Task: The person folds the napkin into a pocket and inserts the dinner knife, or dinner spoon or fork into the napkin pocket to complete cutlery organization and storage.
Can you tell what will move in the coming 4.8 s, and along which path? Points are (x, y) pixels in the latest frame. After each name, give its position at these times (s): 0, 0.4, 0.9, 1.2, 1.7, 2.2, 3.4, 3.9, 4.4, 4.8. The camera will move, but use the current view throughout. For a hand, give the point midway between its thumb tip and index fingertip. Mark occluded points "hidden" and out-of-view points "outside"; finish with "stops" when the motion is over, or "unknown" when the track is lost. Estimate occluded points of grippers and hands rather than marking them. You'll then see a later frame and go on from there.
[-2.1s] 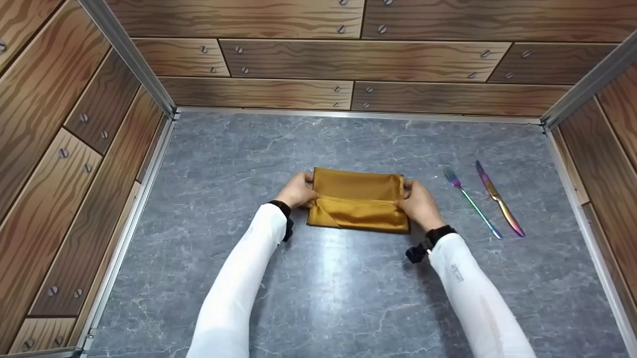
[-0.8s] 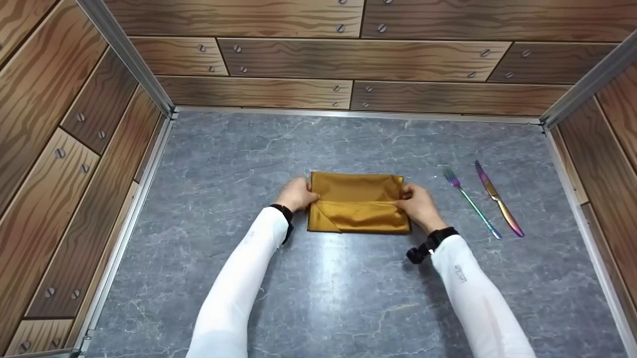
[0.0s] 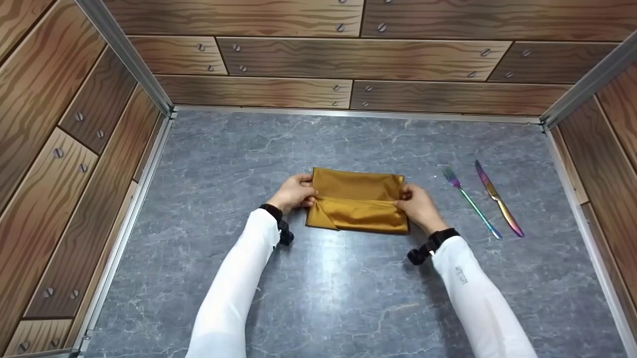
golden cloth napkin: (357, 200) (356, 201) (358, 208) (357, 214) (357, 215) (356, 215) (359, 209) stops
left hand: (326, 191) (324, 196) (324, 206) (321, 212) (324, 220) stops
right hand: (404, 204) (404, 204) (409, 209) (412, 214) (404, 216) (384, 217) (391, 223) (397, 223) (402, 226) (400, 229)

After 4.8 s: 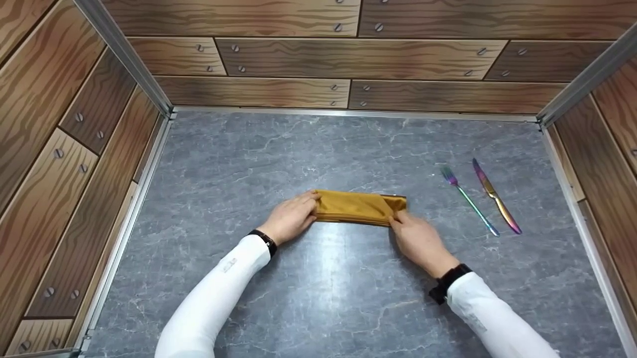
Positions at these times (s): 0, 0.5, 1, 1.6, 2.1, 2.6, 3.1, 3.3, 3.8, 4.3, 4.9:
left hand: (324, 221) (325, 221) (327, 216) (327, 207) (332, 208) (331, 207) (332, 209) (329, 210) (326, 207) stops
right hand: (399, 227) (364, 217) (339, 217) (345, 203) (342, 203) (341, 202) (341, 204) (342, 203) (345, 205) (343, 209) (337, 211)

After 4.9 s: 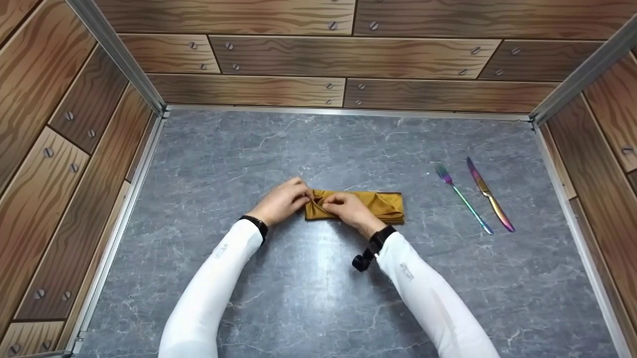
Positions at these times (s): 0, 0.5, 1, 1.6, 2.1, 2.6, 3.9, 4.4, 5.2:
left hand: (321, 204) (321, 205) (322, 205) (322, 204) (322, 205) (323, 205) (322, 202) (319, 202) (348, 214)
right hand: (332, 210) (332, 212) (329, 211) (329, 212) (327, 216) (326, 218) (322, 219) (329, 219) (400, 211)

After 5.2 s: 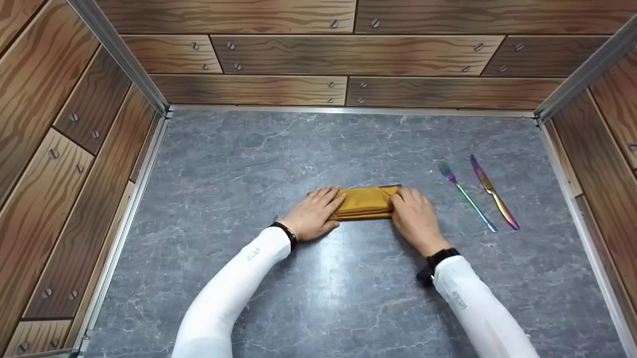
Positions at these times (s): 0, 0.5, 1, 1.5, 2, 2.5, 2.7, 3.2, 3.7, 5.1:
golden cloth napkin: (357, 203) (356, 206) (356, 208) (354, 209) (353, 211) (354, 212) (353, 211) (353, 211) (353, 212) (355, 187)
left hand: (351, 213) (348, 212) (351, 201) stops
right hand: (403, 209) (401, 219) (389, 207) (371, 208) (373, 209) (375, 206) (375, 207) (374, 208) (394, 202) (401, 197)

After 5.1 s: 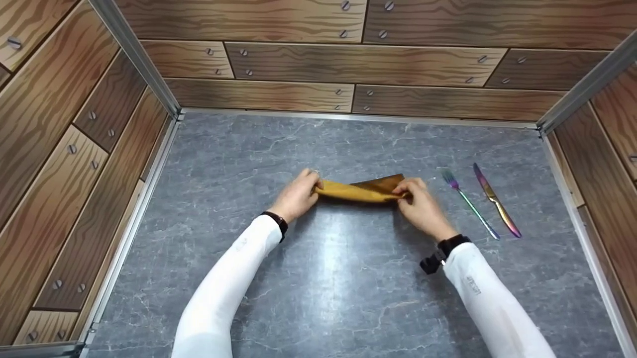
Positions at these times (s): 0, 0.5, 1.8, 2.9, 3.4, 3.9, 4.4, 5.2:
golden cloth napkin: (359, 191) (358, 198) (359, 199) (361, 209) (358, 205) stops
left hand: (328, 196) (329, 208) (347, 199) (357, 250) (362, 248) (363, 248) (372, 250) (426, 249)
right hand: (405, 202) (404, 212) (389, 208) (387, 194) (376, 187) (397, 188) (467, 193) (468, 207)

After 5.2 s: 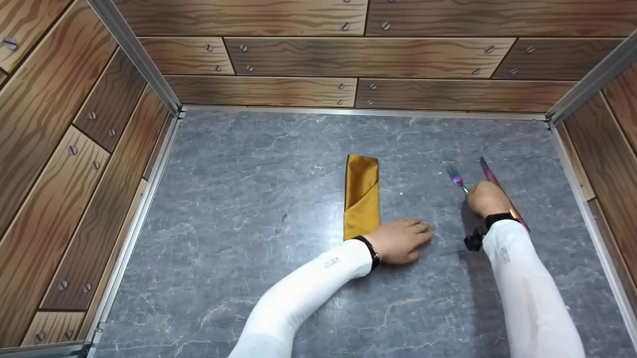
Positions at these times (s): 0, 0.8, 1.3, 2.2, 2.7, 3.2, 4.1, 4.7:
iridescent dinner fork: (473, 199) (410, 183) (382, 186) (363, 160) (351, 178) (349, 192) (349, 199) (347, 200)
left hand: (432, 246) (417, 213) (391, 219) (366, 262) (366, 264) unknown
right hand: (475, 203) (413, 178) (390, 178) (376, 155) (365, 175) (363, 189) (361, 201) (362, 201)

